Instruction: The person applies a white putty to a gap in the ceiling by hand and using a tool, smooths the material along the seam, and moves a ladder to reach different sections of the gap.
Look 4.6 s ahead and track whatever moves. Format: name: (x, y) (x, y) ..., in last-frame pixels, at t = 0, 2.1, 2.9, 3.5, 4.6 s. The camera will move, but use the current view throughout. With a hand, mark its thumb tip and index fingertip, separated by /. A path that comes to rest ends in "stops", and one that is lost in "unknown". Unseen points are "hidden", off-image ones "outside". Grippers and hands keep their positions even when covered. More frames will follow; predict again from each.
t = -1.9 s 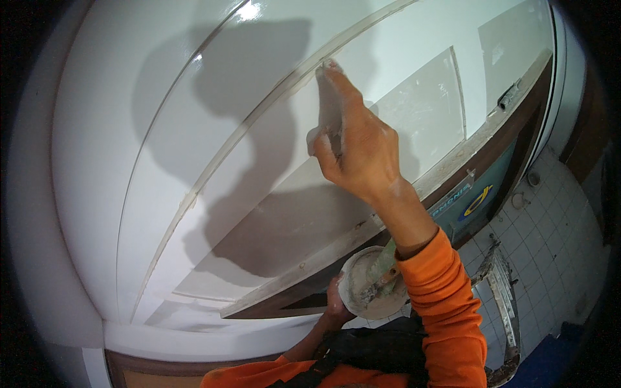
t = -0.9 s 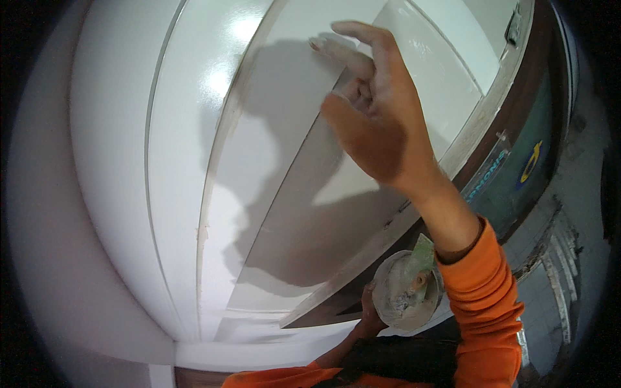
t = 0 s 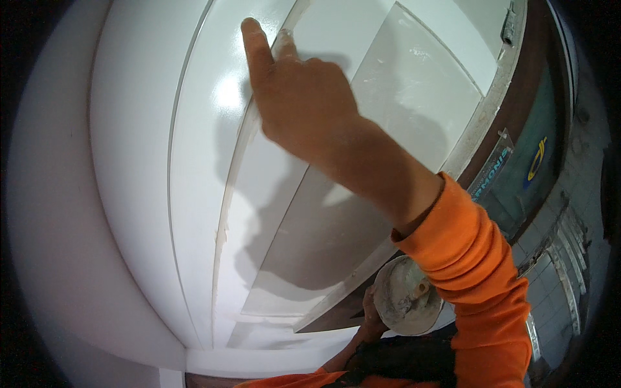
white putty bowl with scrapers: (408, 296) (418, 294) (475, 244) (518, 215) (524, 211)
aluminium stepladder: (557, 274) hidden (578, 249) (576, 270) (565, 279)
left hand: (376, 283)/(399, 272) (391, 276)/(412, 273) (451, 228)/(465, 219) (479, 210)/(504, 188) (476, 210)/(506, 176)

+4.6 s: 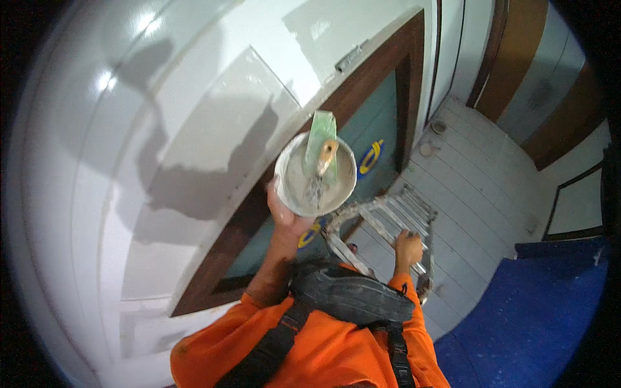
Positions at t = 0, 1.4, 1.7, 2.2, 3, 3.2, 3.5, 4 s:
white putty bowl with scrapers: (315, 175) (358, 192) stops
aluminium stepladder: (386, 231) (337, 252) stops
left hand: (279, 173)/(303, 155) (327, 176)/(351, 174) (326, 179)/(348, 174) (329, 178)/(352, 177) stops
right hand: (410, 231)/(417, 235) (369, 237)/(379, 211) (369, 236)/(378, 217) (355, 243)/(367, 216) (357, 236)/(363, 218) (352, 237)/(363, 217) (360, 237)/(368, 215) (352, 244)/(360, 220)

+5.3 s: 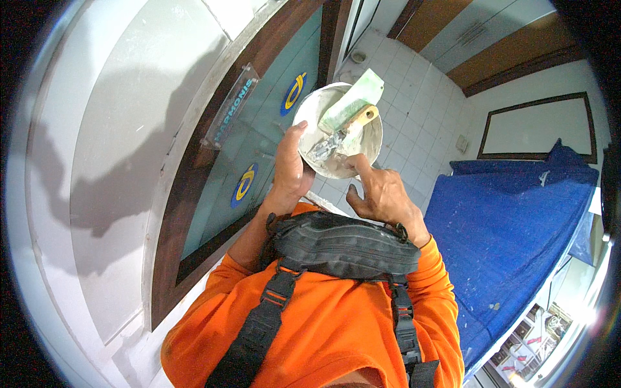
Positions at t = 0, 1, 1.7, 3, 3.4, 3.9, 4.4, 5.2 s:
left hand: (302, 122)/(322, 116) (301, 121)/(320, 114) (297, 125)/(316, 116) (288, 119)/(307, 113) (296, 126)/(309, 122) (298, 124)/(312, 123) (302, 127)/(318, 125) (306, 128)/(324, 126)
right hand: (358, 189)/(354, 165) (376, 172)/(374, 147) (355, 187)/(362, 157) (441, 77)/(451, 45) unknown

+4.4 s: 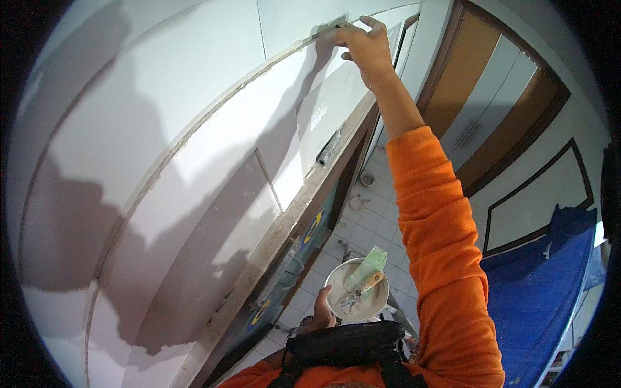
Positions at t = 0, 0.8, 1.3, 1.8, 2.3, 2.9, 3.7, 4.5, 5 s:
right hand: (339, 34)/(362, 21) (350, 20)/(349, 21) (342, 17)/(348, 22) (344, 23)/(346, 25) (343, 27)/(346, 36) (332, 33)/(333, 44) (334, 35)/(331, 44) (324, 40)/(318, 44) (318, 46)/(302, 41)

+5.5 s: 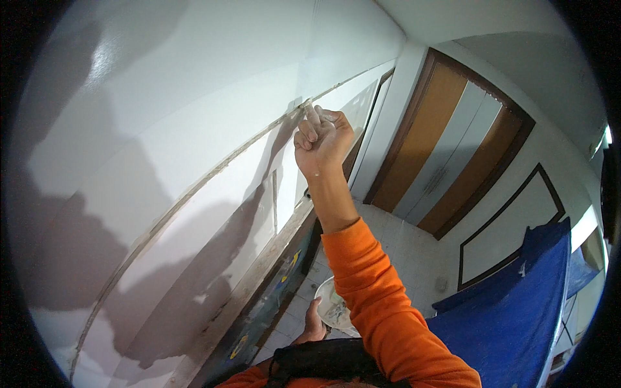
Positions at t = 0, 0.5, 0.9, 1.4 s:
white putty bowl with scrapers: (335, 304) (332, 307) (330, 313) (316, 321)
left hand: (318, 298)/(328, 294) (307, 300)/(318, 297) (305, 303)/(317, 303) (294, 308)/(300, 311)
right hand: (328, 114)/(325, 118) (378, 256)/(372, 235) (398, 310)/(390, 302) (391, 312)/(380, 308)

